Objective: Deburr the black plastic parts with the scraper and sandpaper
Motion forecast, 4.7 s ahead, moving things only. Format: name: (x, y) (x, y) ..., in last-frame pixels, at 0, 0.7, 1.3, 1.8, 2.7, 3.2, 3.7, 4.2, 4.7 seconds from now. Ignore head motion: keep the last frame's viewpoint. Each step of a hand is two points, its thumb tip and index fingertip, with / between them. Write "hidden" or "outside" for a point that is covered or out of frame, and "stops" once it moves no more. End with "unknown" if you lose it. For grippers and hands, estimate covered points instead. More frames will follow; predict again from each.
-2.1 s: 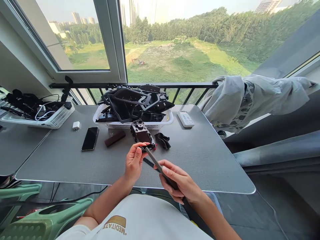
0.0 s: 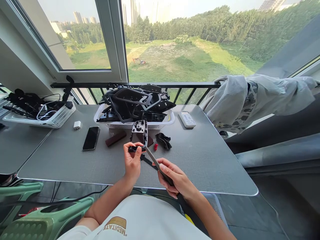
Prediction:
black plastic switch panel: (139, 135) (141, 134) (151, 139) (158, 139) (146, 135) (148, 135) (154, 140) (151, 141) (148, 138)
metal file with black and yellow handle: (169, 180) (169, 182) (165, 168) (163, 166) (166, 169) (165, 170) (173, 164) (168, 162) (170, 164)
left hand: (140, 147)/(134, 146) (138, 147)/(133, 143) (139, 147)/(131, 146) (145, 146)/(143, 145) (137, 150)/(139, 146) (136, 149)/(138, 147) (140, 149)/(135, 150) (141, 145)/(126, 134) (138, 146)/(127, 140)
right hand: (159, 164)/(153, 165) (161, 166)/(154, 168) (161, 155)/(156, 150) (157, 154)/(152, 147) (158, 162)/(150, 155) (156, 164)/(148, 156) (170, 153)/(163, 145) (166, 153)/(160, 145) (162, 159)/(153, 150)

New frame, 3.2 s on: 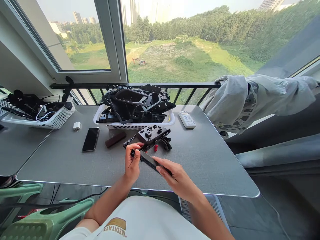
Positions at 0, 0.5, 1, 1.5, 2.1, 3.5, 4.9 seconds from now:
black plastic switch panel: (148, 137) (154, 142) (152, 143) (148, 140) (148, 140) (135, 140) (129, 141)
metal file with black and yellow handle: (166, 172) (174, 166) (169, 164) (171, 166) (169, 167) (161, 163) (168, 167)
left hand: (137, 151)/(138, 149) (140, 151)/(136, 151) (141, 147)/(126, 135) (139, 148)/(127, 142) (138, 149)/(128, 142) (138, 145)/(133, 142) (140, 145)/(141, 147)
right hand: (157, 166)/(149, 158) (171, 154)/(163, 146) (167, 155)/(160, 146) (163, 161)/(153, 151) (159, 163)/(151, 157) (158, 154)/(152, 144) (162, 161)/(153, 152)

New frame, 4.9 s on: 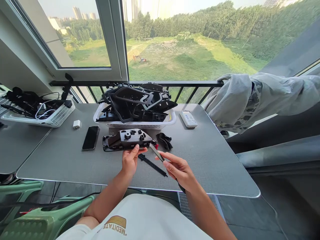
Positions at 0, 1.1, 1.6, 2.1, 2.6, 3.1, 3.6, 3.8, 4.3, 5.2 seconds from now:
black plastic switch panel: (129, 140) (126, 144) (121, 147) (124, 141) (132, 140) (127, 139) (118, 136) (118, 137) (125, 136) (129, 135)
metal file with black and yellow handle: (168, 167) (165, 159) (165, 165) (163, 162) (161, 167) (159, 164) (168, 164) (168, 165) (163, 167) (161, 168)
left hand: (140, 145)/(141, 146) (146, 147)/(146, 145) (144, 145)/(143, 143) (142, 144)/(143, 146) (145, 145)/(145, 146) (147, 145)/(143, 145) (140, 141)/(139, 142) (141, 141)/(140, 144) (141, 142)/(140, 142) (140, 143)/(137, 137)
right hand: (162, 161)/(153, 152) (158, 154)/(154, 143) (157, 158)/(152, 147) (157, 158)/(152, 148) (154, 156)/(147, 149) (152, 155)/(146, 148) (158, 156)/(153, 147) (158, 157)/(152, 148) (157, 152)/(148, 146) (157, 155)/(145, 150)

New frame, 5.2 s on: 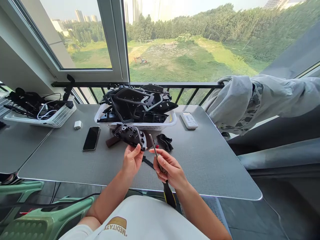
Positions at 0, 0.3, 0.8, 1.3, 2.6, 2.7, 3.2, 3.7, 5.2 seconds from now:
black plastic switch panel: (130, 136) (127, 134) (126, 134) (127, 134) (141, 140) (141, 140) (135, 137) stops
metal file with black and yellow handle: (162, 169) (167, 178) (168, 180) (168, 178) (165, 168) (165, 168) (166, 173) (165, 171) (168, 164)
left hand: (141, 144)/(138, 137) (139, 143)/(136, 136) (139, 144)/(135, 136) (140, 146)/(135, 136) (146, 149)/(145, 139) (144, 146)/(142, 137) (132, 139)/(135, 140) (134, 141)/(135, 140) (138, 142)/(134, 138)
right hand: (158, 156)/(146, 150) (155, 159)/(147, 162) (157, 162)/(148, 163) (159, 160)/(147, 157) (162, 152)/(153, 150) (160, 154)/(152, 152) (154, 164)/(147, 159) (156, 164)/(149, 158) (157, 158)/(151, 151)

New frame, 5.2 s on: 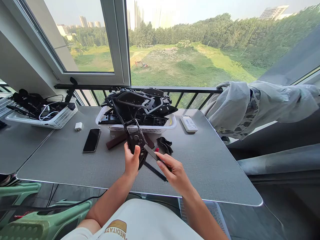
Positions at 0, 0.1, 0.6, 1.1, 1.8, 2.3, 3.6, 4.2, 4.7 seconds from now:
black plastic switch panel: (136, 141) (136, 140) (136, 141) (135, 142) (132, 143) (133, 145) (144, 145) (146, 139) (150, 135)
metal file with black and yellow handle: (168, 167) (168, 170) (171, 168) (173, 160) (166, 155) hidden (169, 157) stops
folded brown sandpaper sheet: (150, 142) (150, 142) (150, 142) (150, 142) (150, 142) (146, 139) hidden (182, 76) (172, 102)
left hand: (138, 144)/(134, 140) (139, 146)/(133, 140) (141, 146)/(133, 140) (141, 143)/(133, 140) (135, 144)/(129, 141) (137, 147)/(130, 143) (138, 147)/(139, 143) (149, 128)/(150, 125) (154, 131)/(156, 127)
right hand: (157, 161)/(151, 153) (158, 162)/(151, 154) (159, 161)/(153, 154) (164, 154)/(160, 149) (161, 150)/(158, 146) (146, 141)/(148, 135) (162, 126)/(156, 122) (160, 128)/(157, 131) (164, 129)/(162, 124)

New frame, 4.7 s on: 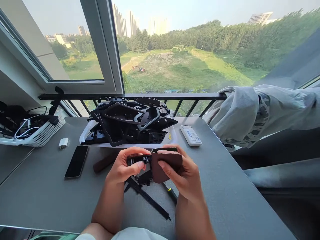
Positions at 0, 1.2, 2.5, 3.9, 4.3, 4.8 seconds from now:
black plastic switch panel: (141, 168) (146, 165) (144, 160) (152, 163) (146, 161) (149, 157)
folded brown sandpaper sheet: hidden (169, 165) (163, 170) (173, 181) (175, 181) (169, 179)
left hand: (146, 163)/(149, 155) (145, 158)/(152, 151) (143, 151)/(145, 151) (154, 162)/(150, 156) (140, 148)/(143, 155) (147, 155)/(153, 150)
right hand: (160, 160)/(156, 154) (167, 166)/(160, 165) (166, 161)/(162, 161) (168, 165)/(167, 170) (172, 165)/(168, 167) (163, 164)/(162, 168)

